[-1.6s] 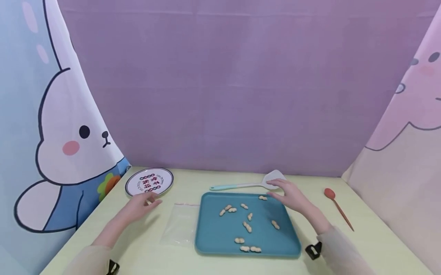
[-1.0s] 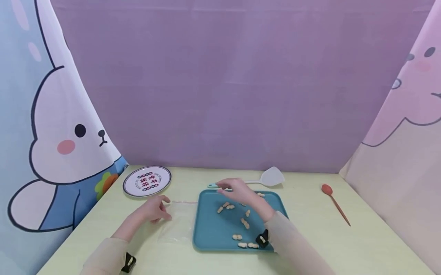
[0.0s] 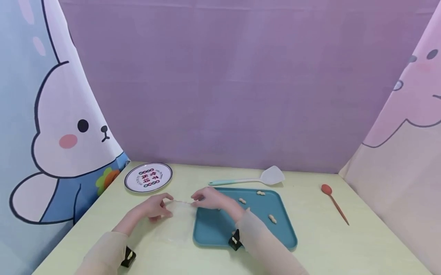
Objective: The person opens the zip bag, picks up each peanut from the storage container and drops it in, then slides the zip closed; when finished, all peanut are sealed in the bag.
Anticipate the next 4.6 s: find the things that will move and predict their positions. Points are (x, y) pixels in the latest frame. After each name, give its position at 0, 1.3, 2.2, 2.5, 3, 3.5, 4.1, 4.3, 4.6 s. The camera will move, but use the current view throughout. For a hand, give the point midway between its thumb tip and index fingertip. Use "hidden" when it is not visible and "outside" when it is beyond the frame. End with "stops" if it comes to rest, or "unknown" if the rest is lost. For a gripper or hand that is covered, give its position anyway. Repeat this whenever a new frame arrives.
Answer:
clear plastic zip bag: (177, 221) (174, 225) (173, 209) (176, 206) (179, 204) (181, 209) (187, 205) (186, 205) (189, 202)
left hand: (171, 210) (169, 214) (171, 187) (173, 185) (187, 190) (185, 193) (184, 196) (184, 196) (179, 197)
right hand: (190, 202) (188, 203) (189, 197) (190, 197) (189, 198) (191, 196) (191, 196) (192, 196) (199, 190)

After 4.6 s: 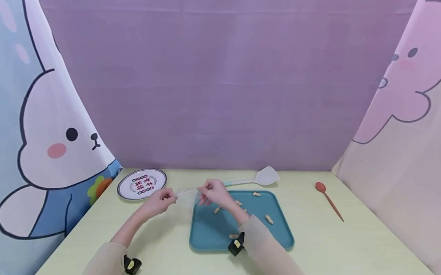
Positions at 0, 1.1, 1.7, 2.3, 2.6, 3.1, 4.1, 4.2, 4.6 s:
clear plastic zip bag: (184, 206) (182, 210) (180, 203) (181, 202) (181, 201) (181, 200) (183, 197) (181, 196) (179, 193)
left hand: (174, 202) (171, 200) (183, 196) (183, 196) (184, 196) (185, 196) (184, 193) (182, 191) (180, 188)
right hand: (194, 194) (191, 198) (184, 198) (186, 197) (187, 195) (187, 195) (231, 185) (238, 186) (259, 193)

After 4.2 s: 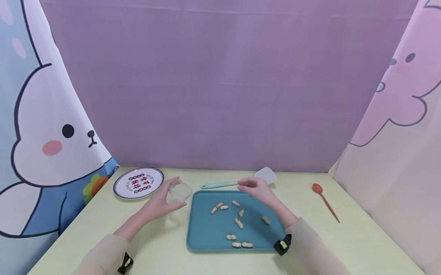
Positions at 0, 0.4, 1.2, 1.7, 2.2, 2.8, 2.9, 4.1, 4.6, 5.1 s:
peanut in shell: (266, 220) (266, 220) (265, 219) (264, 219) (261, 201) (237, 192) (230, 189) hidden hidden hidden
left hand: (180, 191) (178, 188) (180, 192) (185, 196) stops
right hand: (236, 186) (257, 194) (264, 217) (265, 222) (262, 204) (236, 194) (229, 191) (191, 195) (202, 190) (239, 184)

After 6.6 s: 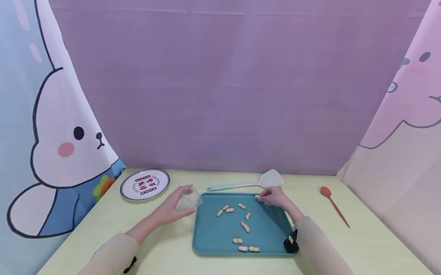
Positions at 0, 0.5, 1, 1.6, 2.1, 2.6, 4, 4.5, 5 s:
peanut in shell: (258, 196) (250, 190) (224, 188) (199, 191) hidden hidden hidden hidden hidden
peanut in shell: (247, 216) (247, 216) (247, 216) (247, 216) (247, 216) (247, 216) (247, 218) (248, 218) (243, 205)
right hand: (259, 199) (250, 192) (224, 188) (200, 192) (199, 195) (218, 193) (246, 216) (249, 220) (243, 207)

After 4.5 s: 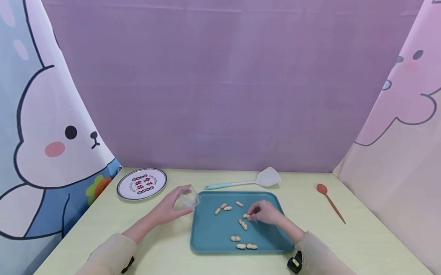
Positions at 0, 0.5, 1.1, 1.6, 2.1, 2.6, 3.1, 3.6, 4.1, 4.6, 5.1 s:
peanut in shell: (246, 216) (240, 203) (212, 193) (195, 195) hidden hidden hidden hidden hidden hidden hidden
peanut in shell: (239, 204) (239, 204) (239, 204) (239, 204) (239, 204) (239, 204) (239, 204) (239, 204) (238, 206) (237, 197) (220, 192)
right hand: (247, 218) (241, 205) (212, 194) (196, 195) (197, 195) (223, 187) (236, 195) (237, 205) (238, 208) (236, 198) (221, 193)

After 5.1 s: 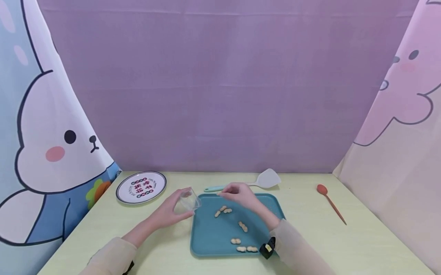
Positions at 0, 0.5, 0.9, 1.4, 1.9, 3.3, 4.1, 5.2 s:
peanut in shell: (219, 193) (196, 197) (192, 198) hidden hidden hidden hidden hidden
peanut in shell: (243, 226) (243, 226) (243, 226) (243, 226) (243, 226) (242, 224) (223, 198) hidden
right hand: (220, 195) (197, 196) (193, 198) (203, 198) (227, 210) (244, 225) (225, 199) (196, 200)

